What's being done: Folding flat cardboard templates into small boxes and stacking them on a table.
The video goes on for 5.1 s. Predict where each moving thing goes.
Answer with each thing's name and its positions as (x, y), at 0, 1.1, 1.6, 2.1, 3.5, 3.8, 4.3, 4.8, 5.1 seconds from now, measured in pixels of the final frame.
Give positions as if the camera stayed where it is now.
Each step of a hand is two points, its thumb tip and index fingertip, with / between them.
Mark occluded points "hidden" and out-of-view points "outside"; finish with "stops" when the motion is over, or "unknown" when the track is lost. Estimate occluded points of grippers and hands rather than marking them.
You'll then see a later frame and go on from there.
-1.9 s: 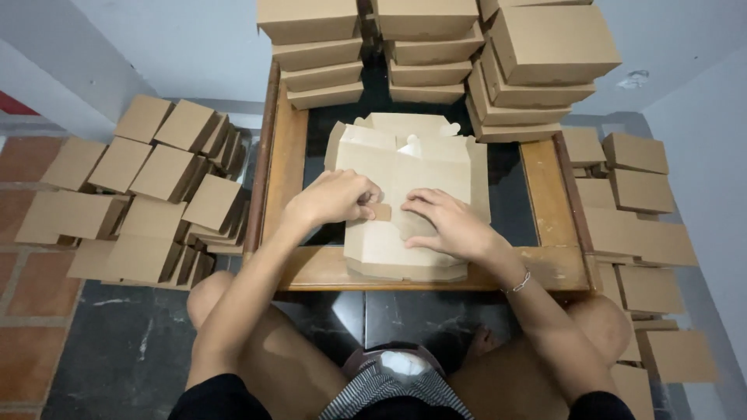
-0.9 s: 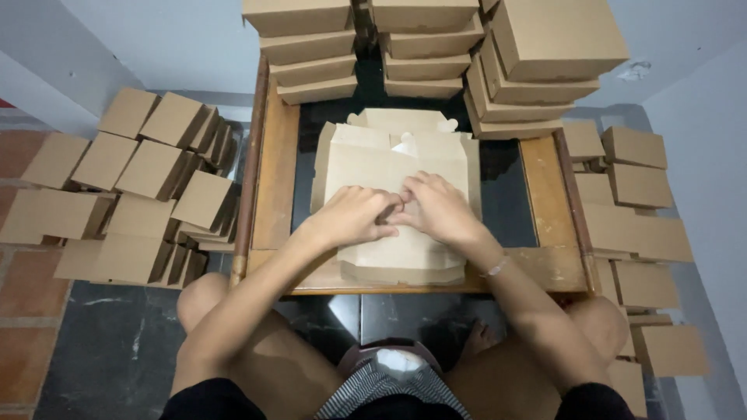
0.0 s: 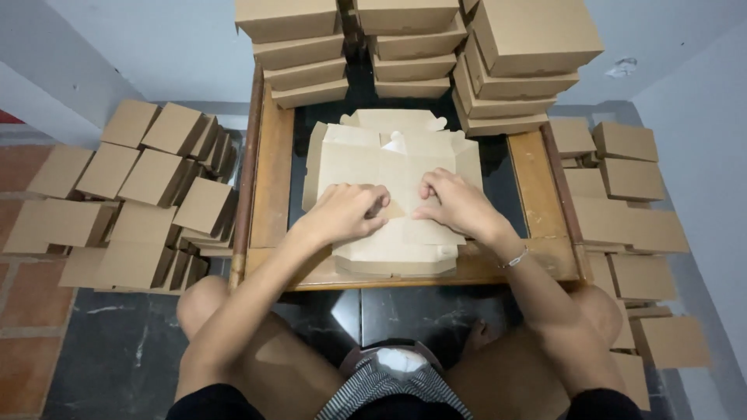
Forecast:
brown cardboard box template: (394, 175) (363, 171) (363, 169) (361, 164) (362, 162) (362, 160) (358, 164) (344, 157) (343, 158)
left hand: (383, 223)/(380, 209) (367, 210)/(361, 204) (387, 205)/(379, 209) (388, 201)/(382, 205) (388, 212)/(389, 166) (390, 210)/(391, 163) (394, 199)/(395, 182) (363, 190)/(371, 177) (390, 201)/(394, 179)
right hand: (417, 218)/(427, 200) (389, 253)/(391, 202) (407, 209)/(406, 207) (418, 205)/(426, 178) (395, 215)/(398, 173) (396, 216)/(401, 169) (406, 191)/(411, 172) (404, 212)/(408, 182) (404, 218)/(405, 184)

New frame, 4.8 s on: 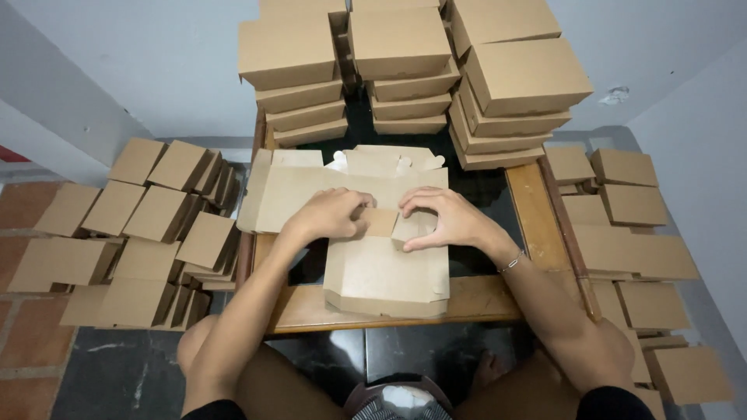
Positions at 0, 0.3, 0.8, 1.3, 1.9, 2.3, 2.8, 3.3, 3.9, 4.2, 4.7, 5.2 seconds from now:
brown cardboard box template: (344, 196) (343, 197) (341, 199) (342, 197) (342, 196) (341, 193) (393, 176) (482, 234) (427, 222) stops
left hand: (364, 228)/(371, 214) (390, 238)/(394, 216) (393, 231)/(382, 235) (382, 243)/(381, 232) (384, 244)/(384, 232) (359, 228)/(358, 216) (438, 262)/(436, 212) (429, 288)/(429, 252) (361, 278)/(366, 248) (365, 265)/(366, 247) (361, 236)/(363, 210) (356, 242)/(357, 227)
right hand: (405, 251)/(408, 220) (405, 256)/(405, 222) (409, 245)/(408, 212) (408, 251)/(409, 211) (396, 240)/(403, 209) (412, 248)/(410, 212) (409, 249)/(417, 216) (472, 187)/(481, 176) (381, 244)/(381, 233) (384, 243)/(383, 235) (365, 249)/(378, 231) (377, 250)/(382, 235)

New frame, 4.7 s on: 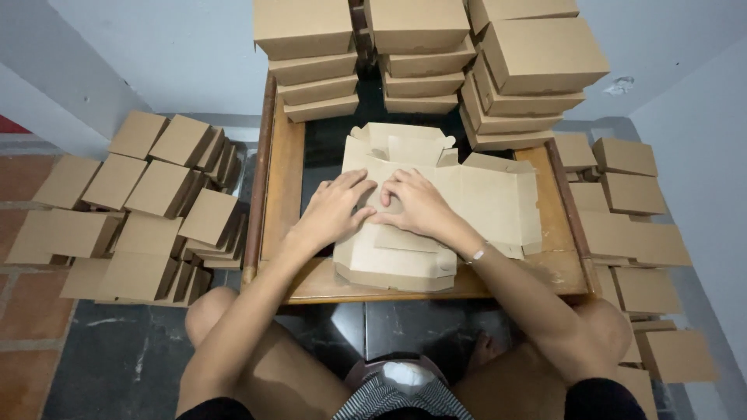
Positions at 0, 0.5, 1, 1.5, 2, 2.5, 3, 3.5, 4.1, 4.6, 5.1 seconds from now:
brown cardboard box template: (439, 201) (439, 202) (446, 204) (448, 207) (444, 205) (436, 198) (433, 191) (429, 187) (426, 190) stops
left hand: (373, 211)/(374, 186) (367, 217)/(368, 203) (382, 240)/(372, 225) (410, 239)/(387, 212) (416, 249)/(386, 216) (393, 261)/(380, 215) (390, 223)/(383, 221) (373, 204)/(375, 189) (380, 208)/(376, 207) (374, 203)/(364, 219) (405, 222)/(384, 203)
right hand: (376, 224)/(389, 207) (388, 225)/(394, 210) (404, 243)/(394, 219) (409, 242)/(398, 219) (404, 255)/(396, 220) (402, 253)/(400, 219) (417, 227)/(410, 221) (411, 235)/(405, 213) (380, 247)/(380, 215) (366, 257)/(359, 221) (413, 242)/(405, 219)

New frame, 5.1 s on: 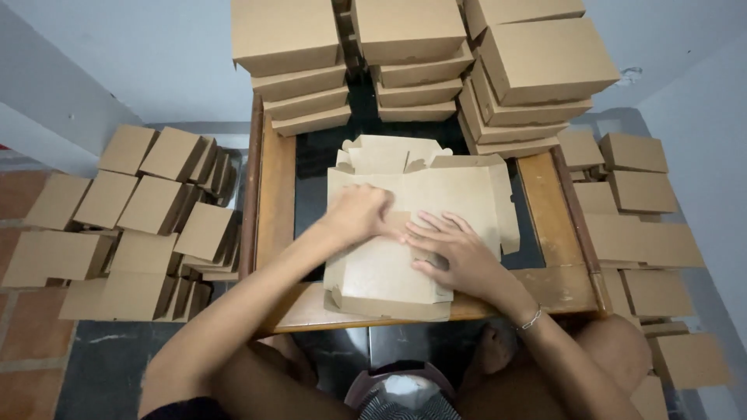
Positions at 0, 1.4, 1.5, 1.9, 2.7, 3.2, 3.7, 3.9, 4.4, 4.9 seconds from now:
brown cardboard box template: (420, 208) (404, 204) (403, 205) (401, 204) (361, 201) stops
left hand: (403, 242)/(381, 221) (400, 275)/(403, 237) (396, 275)/(404, 234) (396, 276)/(402, 230) (328, 238)/(324, 235) (382, 247)/(380, 249) (379, 232)/(378, 237) (375, 232)/(373, 229) (409, 241)/(393, 224) (378, 237)/(365, 211)
right hand: (411, 265)/(402, 240) (415, 244)/(428, 231) (406, 240)/(420, 224) (417, 242)/(432, 224) (408, 265)/(407, 240) (403, 243)/(406, 241) (404, 243)/(414, 218) (378, 239)/(388, 216) (426, 248)/(436, 218) (426, 249)/(434, 217)

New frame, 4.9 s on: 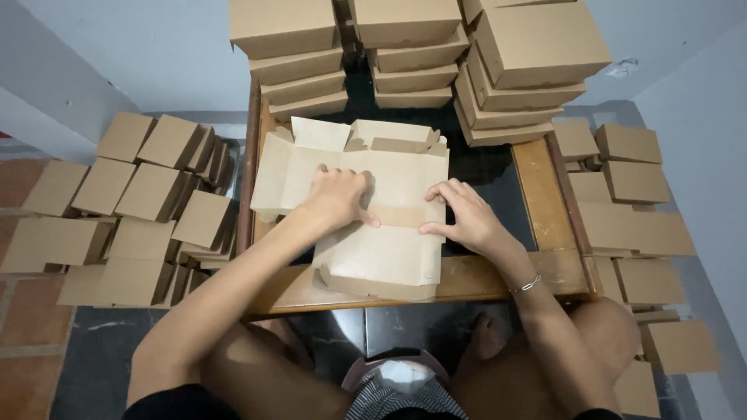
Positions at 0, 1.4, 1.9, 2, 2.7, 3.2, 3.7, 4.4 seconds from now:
brown cardboard box template: (353, 181) (335, 191) (333, 191) (334, 190) (329, 190) (331, 188) (321, 133) (374, 187)
left hand: (374, 221)/(361, 195) (393, 246)/(400, 230) (395, 247)/(391, 230) (394, 246)/(394, 224) (331, 261)/(358, 218) (299, 217)/(289, 232) (367, 124)/(382, 128) (421, 157)/(414, 165)
right hand: (421, 232)/(429, 201) (405, 232)/(411, 227) (401, 238)/(413, 221) (414, 236)/(424, 222) (412, 235)/(422, 221) (423, 222)/(431, 213) (422, 199)/(419, 148) (462, 156)/(446, 142)

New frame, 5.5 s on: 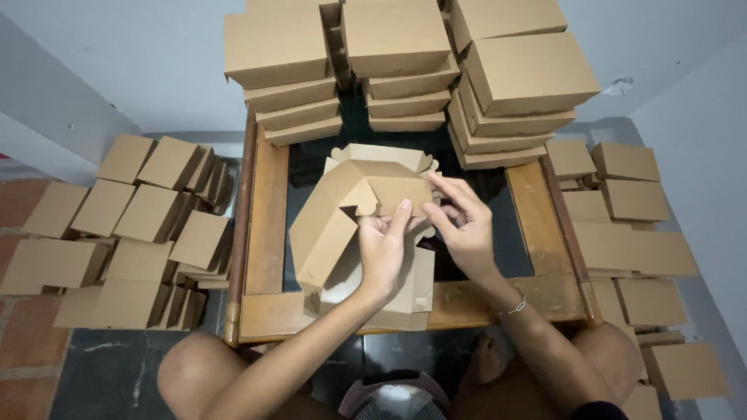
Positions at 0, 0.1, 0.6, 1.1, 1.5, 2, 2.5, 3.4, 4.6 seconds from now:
brown cardboard box template: (356, 216) (358, 213) (363, 196) (366, 195) (363, 199) (363, 202) (365, 201) (365, 204) (403, 254)
left hand: (412, 194)/(415, 204) (407, 194)/(405, 208) (413, 209)/(417, 208) (419, 209)/(418, 200) (411, 194)/(407, 195) (412, 199)/(406, 201) (421, 178)/(423, 198) (434, 218)/(422, 200) (450, 224)/(437, 193)
right hand: (425, 204)/(430, 172) (425, 203)/(430, 174) (425, 204)/(433, 194) (437, 195)/(446, 192) (437, 196)/(445, 182) (436, 199)/(441, 214) (436, 203)/(441, 220) (438, 197)/(449, 222) (464, 193)/(440, 165)

